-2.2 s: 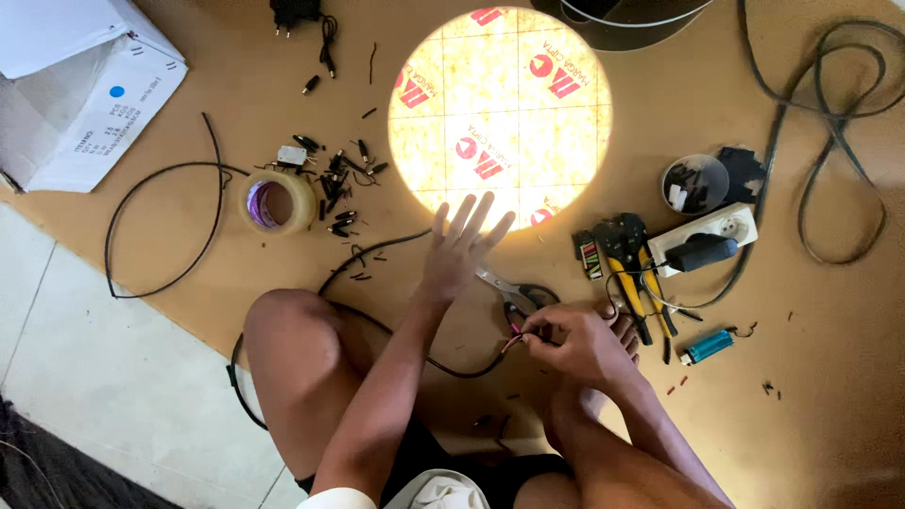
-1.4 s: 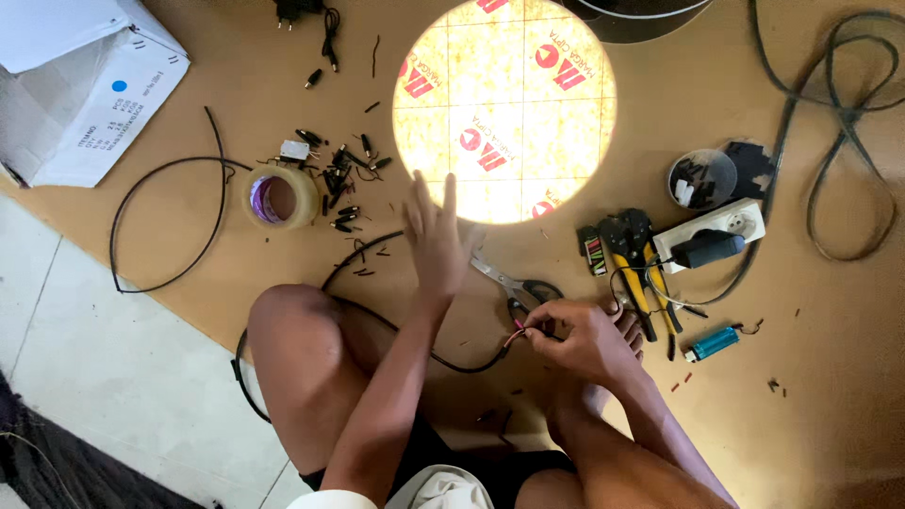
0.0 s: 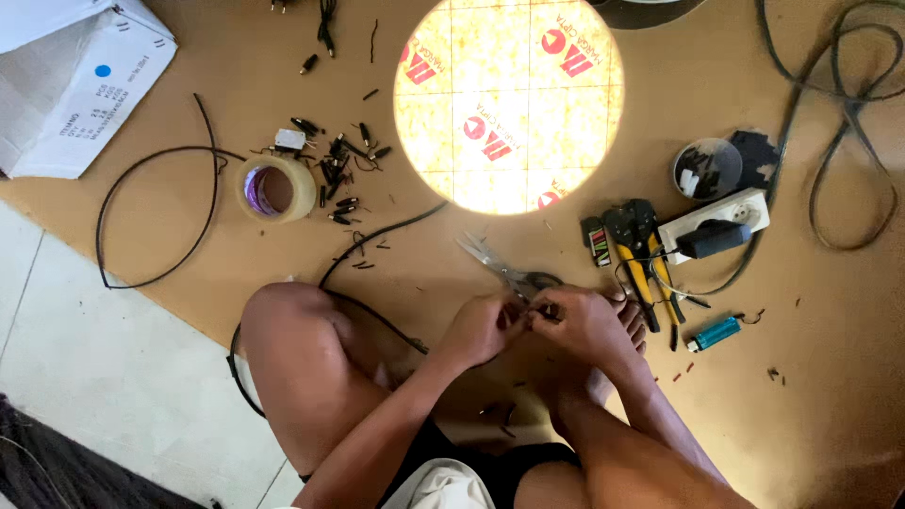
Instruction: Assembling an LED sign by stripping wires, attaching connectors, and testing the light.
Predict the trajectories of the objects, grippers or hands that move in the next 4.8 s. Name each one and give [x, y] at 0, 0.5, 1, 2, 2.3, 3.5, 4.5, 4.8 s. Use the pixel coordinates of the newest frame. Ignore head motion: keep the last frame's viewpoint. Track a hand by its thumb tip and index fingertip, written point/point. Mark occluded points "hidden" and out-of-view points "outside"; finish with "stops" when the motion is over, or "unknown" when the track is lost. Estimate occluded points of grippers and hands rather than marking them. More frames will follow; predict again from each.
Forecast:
black power adapter: [713, 238] [713, 238] [713, 238] [713, 238] [713, 238] [717, 232] [590, 273] [562, 306]
left hand: [527, 319]/[518, 319] [513, 296]/[518, 300] [499, 282]/[501, 279] [519, 300]/[521, 299] [526, 305]/[517, 313] [494, 280]/[484, 295] [500, 270]/[535, 304] [471, 259]/[481, 264]
right hand: [532, 312]/[532, 308] [538, 308]/[539, 296] [559, 279]/[561, 272] [520, 295]/[515, 285] [535, 308]/[535, 307] [678, 246]/[754, 218] [567, 303]/[606, 271] [546, 331]/[570, 298]

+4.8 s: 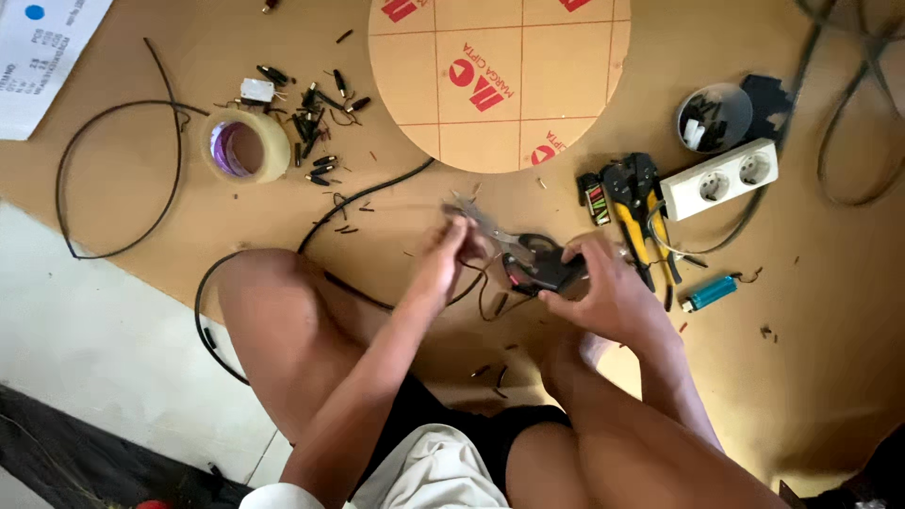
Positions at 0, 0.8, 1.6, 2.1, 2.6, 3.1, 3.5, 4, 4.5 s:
scissors with black and pink handles: [505, 240] [505, 240] [505, 240] [511, 242] [519, 240] [530, 253] [515, 268] stops
black power adapter: [556, 271] [516, 348] stops
black DC barrel plug: hidden [445, 190] [542, 239] [495, 209] [489, 199] [466, 190] [501, 210] [516, 221] [516, 221]
left hand: [460, 222]/[471, 227] [478, 231]/[487, 239] [501, 266]/[497, 275] [473, 235]/[473, 232] [464, 224]/[466, 221] [443, 222]/[448, 221] [476, 232]/[479, 232] [485, 243]/[498, 235] [486, 239]/[497, 234]
right hand: [539, 297]/[565, 262] [500, 336]/[505, 318] [541, 256]/[541, 227] [524, 270]/[529, 231] [527, 278]/[538, 236] [552, 301]/[540, 248] [516, 326]/[514, 260] [517, 307]/[508, 255] [514, 296]/[507, 257]

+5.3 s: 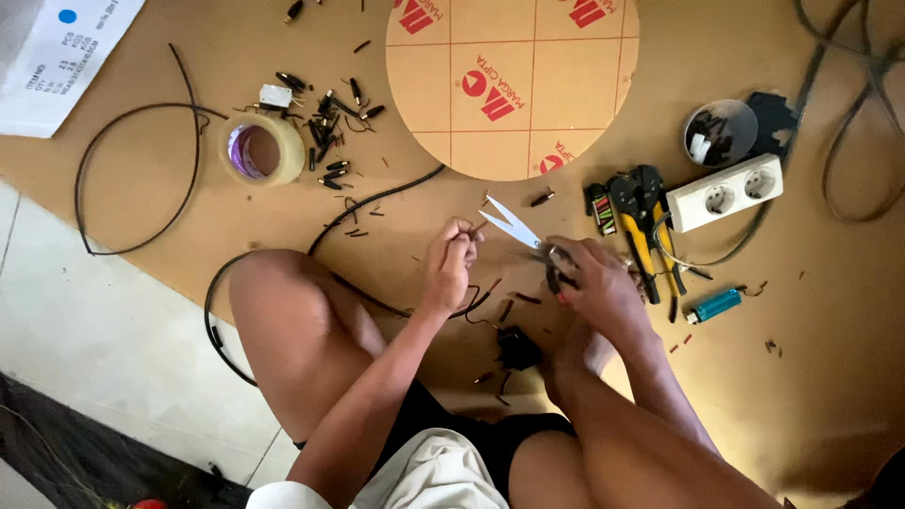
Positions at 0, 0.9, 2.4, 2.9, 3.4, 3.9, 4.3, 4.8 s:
scissors with black and pink handles: [539, 246] [537, 226] stops
black power adapter: [518, 348] [518, 348] [489, 364] [490, 354] stops
left hand: [467, 239]/[483, 242] [500, 245]/[500, 242] [484, 278]/[479, 266] [504, 251]/[504, 252] [520, 266]/[519, 266] [508, 253]/[508, 256] stops
right hand: [559, 282]/[552, 242] [534, 256]/[540, 248] [524, 262]/[536, 261] [551, 255]/[553, 248] [534, 252]/[538, 247] [533, 255]/[538, 249] [526, 260]/[533, 268] [526, 264]/[530, 265]

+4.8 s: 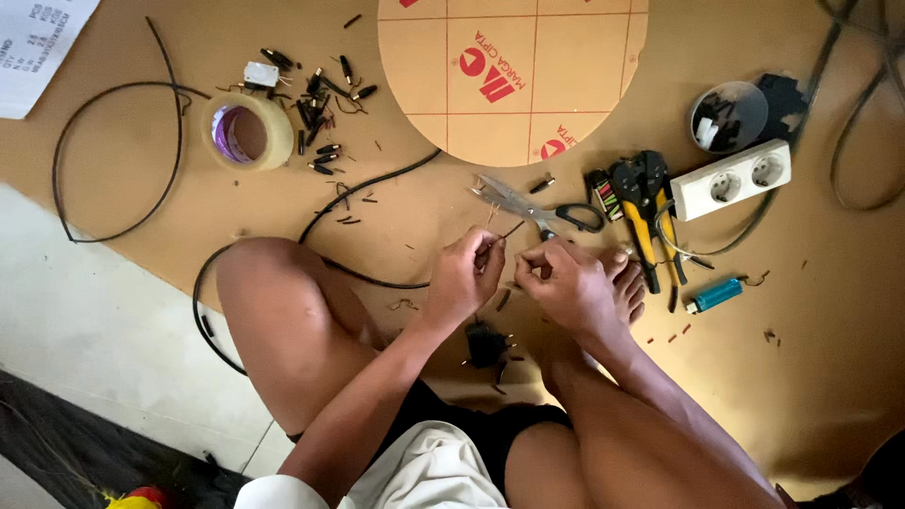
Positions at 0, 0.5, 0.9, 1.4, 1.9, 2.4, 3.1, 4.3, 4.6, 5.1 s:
right hand: [523, 256]/[527, 257] [524, 257]/[530, 262] [520, 254]/[526, 258] [519, 254]/[525, 258] [518, 256]/[524, 261] [519, 260]/[523, 263] [529, 264]/[537, 261] [527, 249]/[500, 212] [505, 250]/[500, 223] [513, 248]/[513, 259]

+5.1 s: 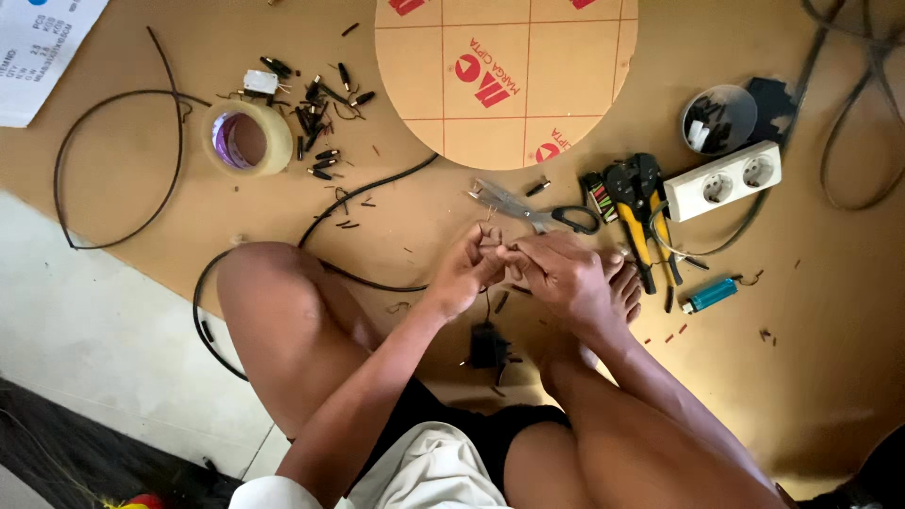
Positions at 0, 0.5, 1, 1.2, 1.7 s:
left hand: [505, 253]/[501, 246] [510, 248]/[505, 240] [506, 250]/[501, 234] [510, 248]/[515, 233] [510, 247]/[515, 244]
right hand: [508, 249]/[509, 261] [510, 240]/[505, 245] [513, 242]/[517, 235] [521, 243]/[525, 233] [526, 236]/[521, 228]

